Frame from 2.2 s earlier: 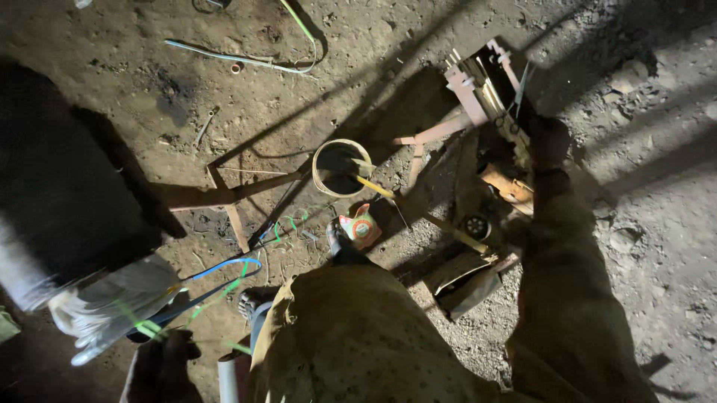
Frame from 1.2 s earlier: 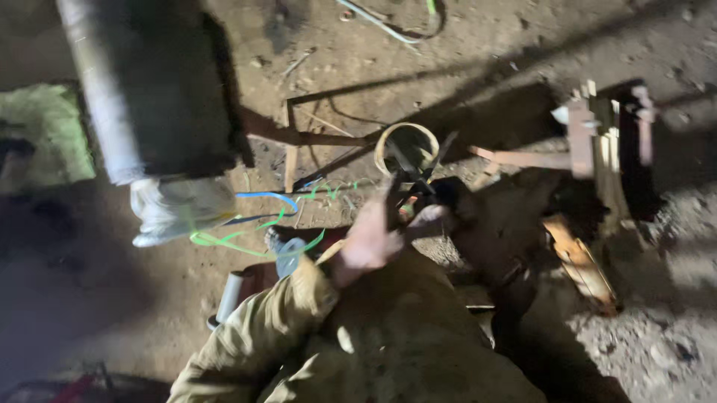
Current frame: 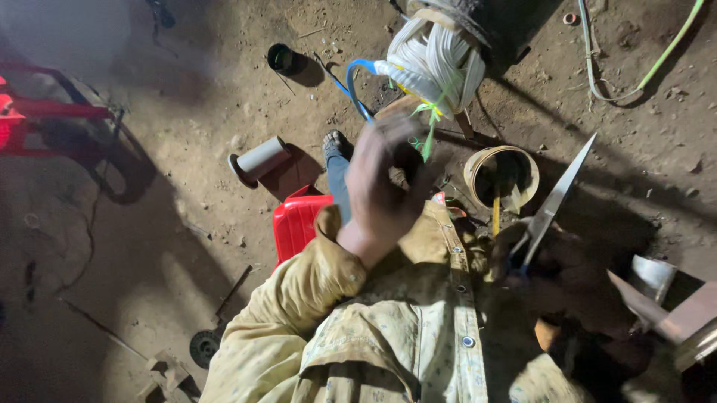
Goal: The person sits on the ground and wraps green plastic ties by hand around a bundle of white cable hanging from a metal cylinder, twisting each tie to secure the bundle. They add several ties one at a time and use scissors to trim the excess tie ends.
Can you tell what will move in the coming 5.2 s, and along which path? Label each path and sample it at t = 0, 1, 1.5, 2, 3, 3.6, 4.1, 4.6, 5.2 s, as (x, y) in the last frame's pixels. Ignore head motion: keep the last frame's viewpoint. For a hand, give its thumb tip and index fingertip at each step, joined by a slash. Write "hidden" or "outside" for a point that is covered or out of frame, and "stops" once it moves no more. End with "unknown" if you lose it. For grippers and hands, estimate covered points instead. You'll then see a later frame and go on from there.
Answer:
scissors with blue handles: (540, 224) (539, 148) (546, 175) outside hidden hidden hidden hidden hidden
long green plastic tie strip: (428, 143) (429, 119) (415, 134) (429, 200) (437, 186) (434, 176) (400, 181) (428, 160) (391, 155)
metal cylinder with white cable bundle: (487, 20) (487, 20) (487, 20) (487, 20) (487, 20) (487, 20) (466, 21) outside outside
left hand: (439, 159)/(419, 129) (428, 129)/(433, 120) (405, 143)/(410, 135) (408, 199)/(414, 190) (414, 191)/(416, 190) (365, 151)/(370, 141) (361, 101)/(370, 78) (401, 90)/outside (393, 116)/(419, 69)
right hand: (512, 284)/(502, 254) (595, 194)/(554, 148) (592, 203)/(553, 175) outside (657, 309)/(671, 301) (456, 207)/(455, 198) (414, 136)/(445, 122) (445, 114)/(454, 106) (414, 124)/(423, 108)

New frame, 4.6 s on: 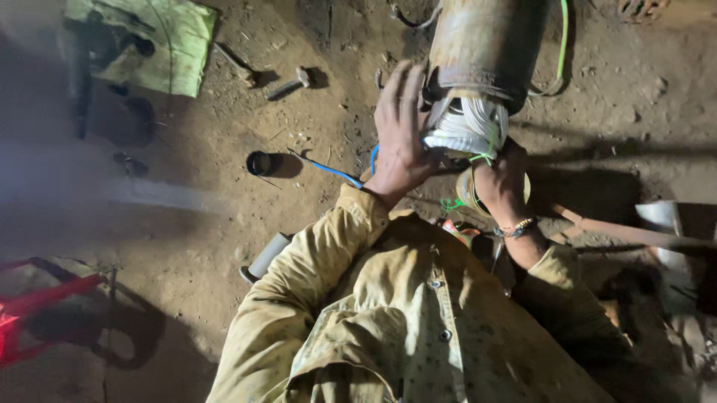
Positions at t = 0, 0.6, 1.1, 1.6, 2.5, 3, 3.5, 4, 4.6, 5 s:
long green plastic tie strip: (470, 188) (440, 196) (511, 206) (630, 93) (569, 101) (456, 194) (446, 201) (466, 202) (487, 209) (515, 181)
metal cylinder with white cable bundle: (484, 54) (495, 58) (489, 61) (484, 67) (483, 74) (482, 70) (483, 70) (486, 67) (489, 71) (489, 71)
left hand: (443, 141)/(413, 71) (460, 160)/(480, 118) (448, 154)/(462, 133) (456, 166)/(475, 142) (448, 161)/(454, 131) (452, 156)/(452, 129) (463, 160)/(458, 132) (455, 158)/(454, 128) (475, 151)/(471, 160) (480, 170)/(477, 168)
right hand: (473, 146)/(476, 138) (453, 163)/(453, 148) (555, 82)/(604, 39) (591, 127)/(604, 104) (532, 65)/(580, 33) (466, 167)/(485, 148) (476, 138)/(475, 132) (488, 172)/(491, 162) (522, 186)/(520, 176) (537, 192)/(536, 184)

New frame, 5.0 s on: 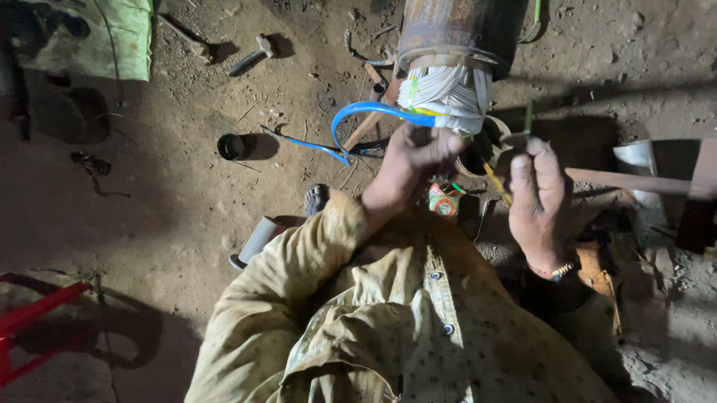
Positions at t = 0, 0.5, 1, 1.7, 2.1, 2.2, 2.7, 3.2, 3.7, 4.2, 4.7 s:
long green plastic tie strip: (493, 151) (423, 184) (461, 199) (488, 197) (463, 214) (467, 227) (480, 186) (477, 163) (486, 110) (479, 115) (474, 127)
left hand: (457, 144)/(454, 141) (398, 192)/(405, 180) (419, 203)/(423, 197) (433, 201)/(437, 175) (455, 228)/(464, 206) (453, 221)/(460, 208) (432, 169)/(433, 167) (452, 109)/(457, 115) (415, 144)/(423, 143) (397, 211)/(403, 211) (402, 221)/(406, 215)
right hand: (515, 160)/(514, 151) (484, 224)/(471, 217) (568, 192)/(537, 192) (507, 180)/(507, 167) (475, 224)/(466, 194) (476, 223)/(471, 196) (498, 150)/(505, 149) (488, 78)/(489, 82) (506, 130)/(504, 121) (503, 142)/(483, 154) (490, 162)/(474, 167)

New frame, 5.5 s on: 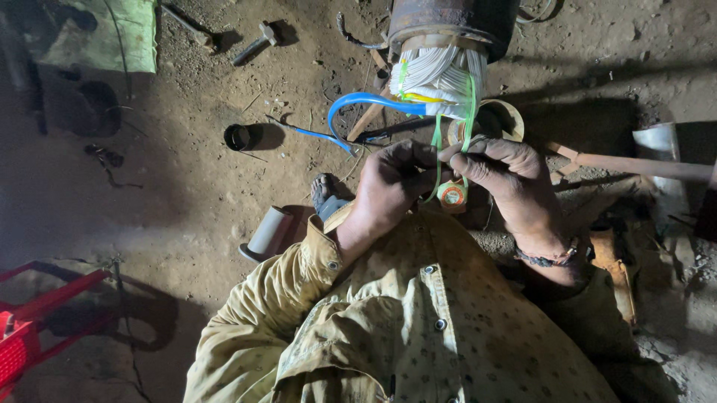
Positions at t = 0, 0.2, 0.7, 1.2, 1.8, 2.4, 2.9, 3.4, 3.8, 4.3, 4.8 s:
long green plastic tie strip: (468, 121) (459, 121) (445, 128) (443, 130) (447, 129) (420, 133) (429, 133) (450, 144) (464, 123) (468, 134) (438, 134)
left hand: (439, 171)/(442, 157) (418, 176)/(417, 166) (405, 215)/(400, 204) (398, 180)/(415, 162) (407, 180)/(412, 171) (378, 146)/(379, 138) (386, 148)/(391, 141) (418, 126)/(424, 119) (435, 121)/(440, 119) (458, 81)/(457, 73) (422, 137)/(427, 130)
right hand: (458, 164)/(451, 151) (465, 165)/(464, 158) (475, 154)/(468, 152) (449, 165)/(443, 164) (447, 173)/(445, 175) (399, 276)/(368, 254) (395, 216)/(379, 188) (442, 208)/(432, 200) (415, 205)/(411, 189) (415, 186)/(406, 162) (461, 125)/(449, 101)

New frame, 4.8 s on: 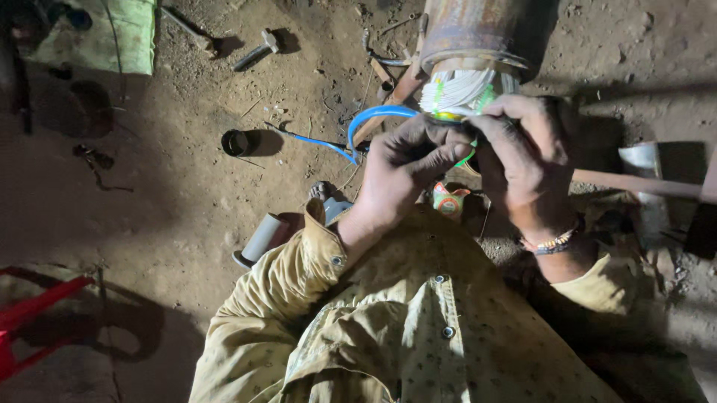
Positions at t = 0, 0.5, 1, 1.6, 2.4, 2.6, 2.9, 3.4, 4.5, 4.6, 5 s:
long green plastic tie strip: (470, 148) (485, 138) (497, 120) (503, 130) (506, 132) (503, 137) (502, 136) (501, 128) (504, 130) (503, 131) (489, 127)
left hand: (454, 151)/(457, 143) (462, 162)/(467, 152) (459, 165)/(464, 149) (453, 190)/(449, 186) (480, 189)/(461, 182) (478, 178)/(459, 174) (473, 176)/(457, 170) (473, 165)/(458, 161) (468, 171)/(453, 168) (462, 172)/(443, 174) (463, 156)/(456, 156)
right hand: (493, 141)/(485, 118) (495, 140)/(487, 146) (535, 62)/(542, 103) (508, 147)/(502, 163) (575, 101)/(598, 145) (569, 117)/(590, 161) (565, 126)/(581, 161) (543, 119)/(549, 157) (512, 144)/(531, 150) (509, 140)/(541, 138) (498, 140)/(525, 139)

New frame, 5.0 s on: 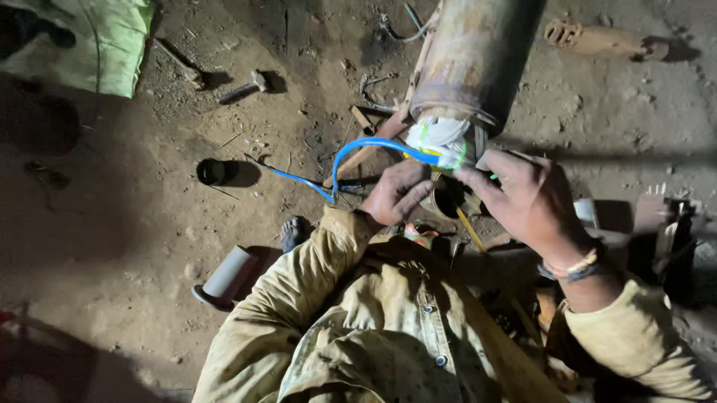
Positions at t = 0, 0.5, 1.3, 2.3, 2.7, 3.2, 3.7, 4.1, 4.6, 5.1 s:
long green plastic tie strip: (457, 163) (454, 175) (440, 185) (432, 187) (470, 201) (458, 189) (442, 199) (449, 193) (433, 196) (411, 174)
left hand: (435, 187)/(429, 188) (420, 195)/(421, 196) (422, 213)/(424, 210) (438, 199)/(440, 195) (416, 190)/(408, 185) (462, 174)/(461, 162) (445, 126)/(461, 123) (464, 201)/(467, 192) (435, 185)/(426, 179) (404, 195)/(401, 211)
right hand: (465, 174)/(487, 174) (457, 222)/(453, 230) (433, 211)/(434, 206) (419, 224)/(411, 225) (536, 295)/(522, 289) (453, 263)/(458, 253) (420, 225)/(422, 225) (413, 224)/(417, 221) (445, 244)/(438, 243) (459, 255)/(459, 264)

